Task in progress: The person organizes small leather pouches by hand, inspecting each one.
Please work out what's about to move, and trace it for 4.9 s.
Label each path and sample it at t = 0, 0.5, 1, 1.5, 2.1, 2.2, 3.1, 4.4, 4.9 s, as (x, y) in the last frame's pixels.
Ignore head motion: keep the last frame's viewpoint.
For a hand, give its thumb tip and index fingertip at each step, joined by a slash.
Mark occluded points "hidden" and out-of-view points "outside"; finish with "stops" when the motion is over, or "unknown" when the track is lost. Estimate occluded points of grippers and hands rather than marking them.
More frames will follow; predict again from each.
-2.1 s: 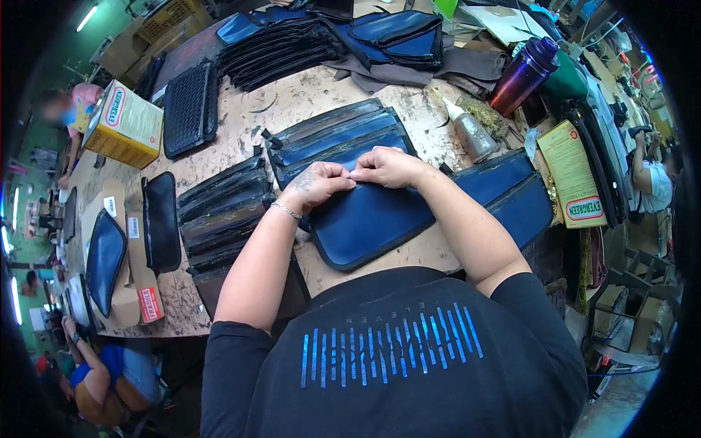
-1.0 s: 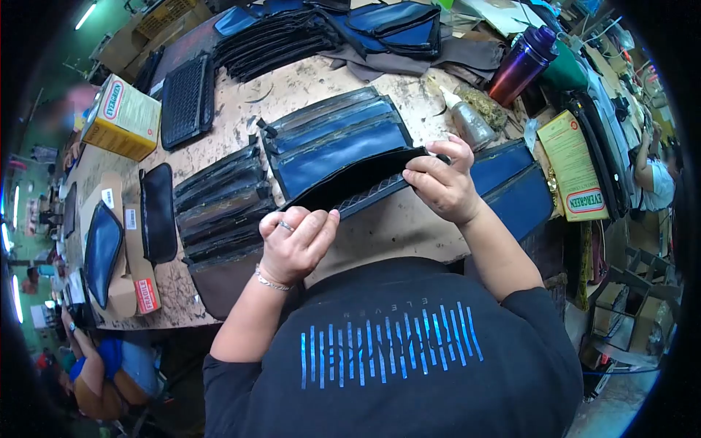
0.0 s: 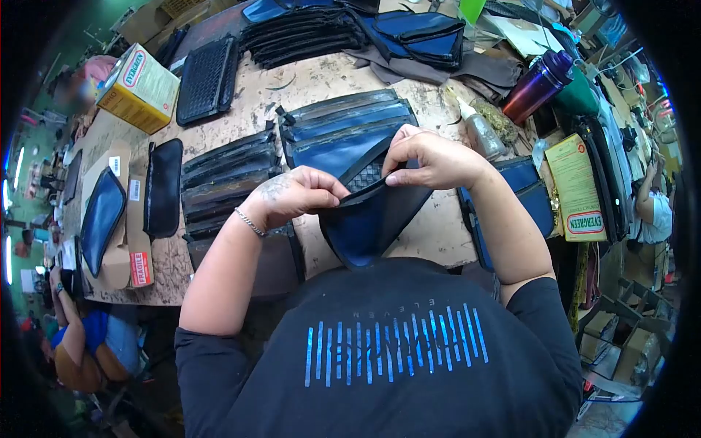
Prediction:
blue and black woven leather pouch: (370, 208) (374, 194) (379, 205) (377, 215) (386, 228) (387, 229) (388, 226) (362, 228) (360, 234)
left hand: (338, 203)/(348, 204) (317, 174)/(349, 155) (352, 194)/(333, 165) (341, 208)/(337, 193) (355, 221)/(360, 216) (363, 229)/(367, 216) (376, 235)/(390, 194) (337, 200)/(336, 207) (353, 210)/(352, 206)
right hand: (394, 188)/(387, 176) (393, 154)/(389, 144) (415, 166)/(411, 155) (417, 185)/(413, 178) (391, 214)/(388, 211) (395, 218)/(390, 213) (398, 219)/(399, 218) (382, 192)/(382, 196) (377, 194)/(380, 190)

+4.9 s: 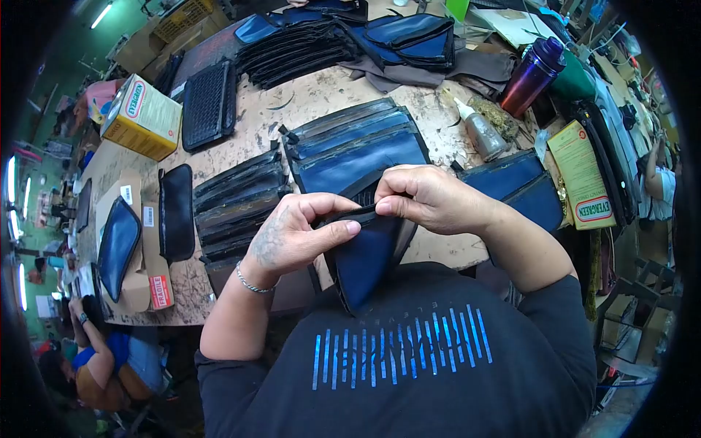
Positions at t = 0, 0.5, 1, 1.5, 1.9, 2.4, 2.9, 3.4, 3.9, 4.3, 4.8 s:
blue and black woven leather pouch: (367, 247) (399, 222) (394, 220) (394, 221) (394, 220) (390, 222) (396, 220) (397, 218) (400, 223) (362, 179) (384, 197)
left hand: (358, 225)/(357, 220) (357, 210)/(358, 200) (356, 200)/(351, 204) (349, 185)/(348, 193) (354, 183)/(354, 195) (360, 199)/(355, 203) (343, 206)/(338, 206) (338, 209)/(337, 205) (360, 222)/(351, 207) (362, 242)/(365, 217) (367, 203)/(362, 171)
right hand: (380, 208)/(384, 203) (405, 201)/(403, 185) (392, 193)/(395, 188) (384, 183)/(381, 173) (382, 177)/(381, 176) (368, 196)/(375, 192) (415, 180)/(417, 176) (436, 175)/(429, 169) (412, 200)/(397, 188) (354, 165)/(345, 151) (440, 151)/(410, 155)

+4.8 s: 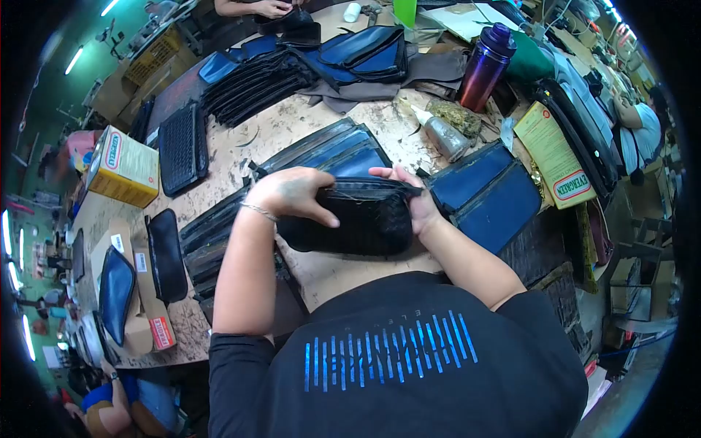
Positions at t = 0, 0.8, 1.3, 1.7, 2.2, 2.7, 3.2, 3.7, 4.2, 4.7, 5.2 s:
blue and black woven leather pouch: (350, 217) (335, 246) (339, 245) (341, 243) (343, 248) (343, 249) (344, 250) (350, 242) (349, 242) (351, 244) (353, 249)
left hand: (334, 225)/(326, 195) (350, 220)/(338, 203) (359, 211)/(352, 206) (361, 208)/(356, 210) (363, 219)/(360, 216) (365, 222)/(360, 221) (365, 222)/(359, 218) (339, 203)/(331, 215) (349, 206)/(343, 220) (353, 217)/(349, 216) (355, 222)/(352, 218)
right hand: (399, 162)/(371, 171) (377, 211)/(368, 204) (374, 207)/(370, 203) (375, 210)/(372, 205) (380, 219)/(372, 208) (378, 222)/(376, 217) (381, 224)/(382, 217) (377, 197)/(374, 192) (367, 203)/(366, 198) (370, 203)/(369, 198) (369, 211)/(370, 203)

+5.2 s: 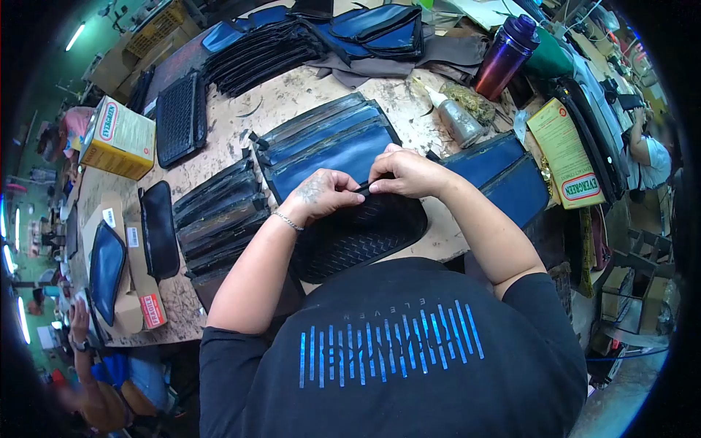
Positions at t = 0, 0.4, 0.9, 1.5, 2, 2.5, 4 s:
left hand: (360, 202)/(357, 198) (364, 200)/(359, 199) (367, 199)/(357, 197) (342, 190)/(338, 203) (338, 207)/(336, 201) (337, 205)/(334, 199) (345, 205)/(334, 210)
right hand: (376, 191)/(377, 183) (374, 194)/(374, 185) (391, 187)/(388, 179) (358, 189)/(362, 188) (355, 196)/(358, 190) (355, 194)/(360, 189) (350, 201)/(356, 196)

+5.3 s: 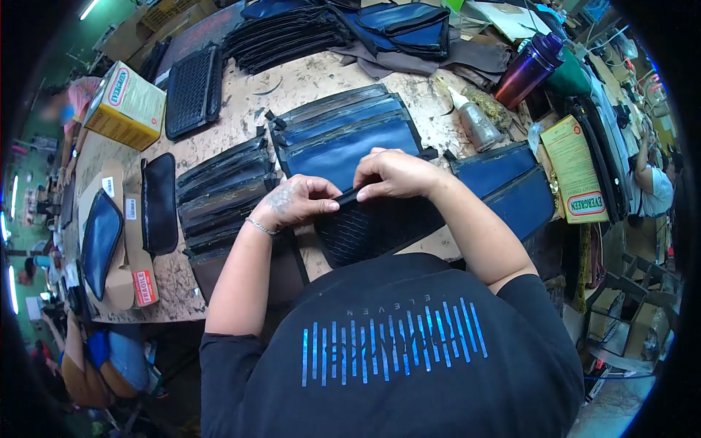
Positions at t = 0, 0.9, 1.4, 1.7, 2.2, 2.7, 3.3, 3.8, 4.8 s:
blue and black woven leather pouch: (378, 221) (378, 222) (378, 223) (381, 222) (383, 218) (384, 223) (384, 219) (357, 180) (344, 150)
left hand: (340, 206)/(341, 203) (341, 210)/(338, 205) (349, 207)/(344, 201) (350, 204)/(343, 197) (350, 209)/(335, 205) (354, 213)/(339, 209) (339, 228)/(315, 217) (290, 223)/(291, 216) (280, 179)/(272, 156)
right hand: (363, 196)/(364, 187) (360, 201)/(363, 191) (363, 202)/(365, 190) (366, 200)/(368, 188) (378, 195)/(383, 183) (364, 209)/(368, 198) (416, 184)/(423, 174) (432, 177)/(427, 172) (403, 127)/(409, 114)

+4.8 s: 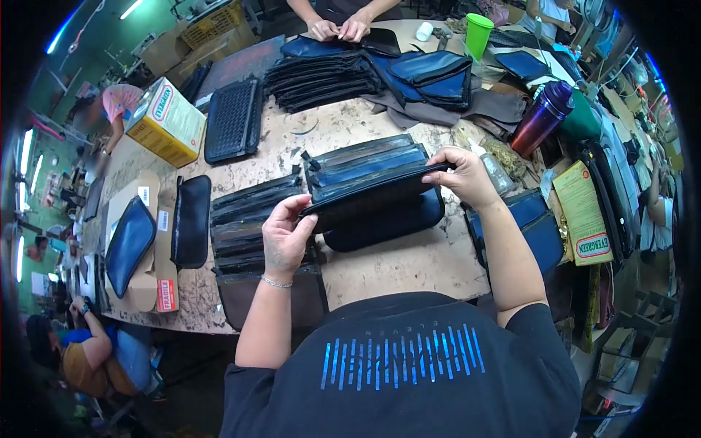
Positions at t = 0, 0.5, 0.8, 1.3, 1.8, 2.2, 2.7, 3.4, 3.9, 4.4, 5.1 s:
blue and black woven leather pouch: (372, 197) (376, 177) (387, 143) (386, 218) (384, 212) (382, 214) (378, 205) (377, 209) (395, 222) (396, 223) (402, 222)
left hand: (314, 217)/(309, 196) (320, 174)/(318, 159) (399, 189)/(397, 176) (352, 199)/(347, 192) (346, 194)/(341, 189) (344, 197)/(337, 187) (330, 204)/(323, 197) (326, 209)/(319, 176) (340, 220)/(330, 193) (345, 194)/(342, 191) (356, 203)/(355, 201)
right hand: (424, 179)/(430, 167) (416, 147)/(420, 140) (377, 148)/(383, 137) (428, 198)/(419, 179) (428, 193)/(420, 171) (425, 183)/(420, 172) (425, 175)/(425, 161) (435, 167)/(433, 159) (434, 185)/(437, 167) (398, 186)/(397, 180) (399, 227)/(399, 197)

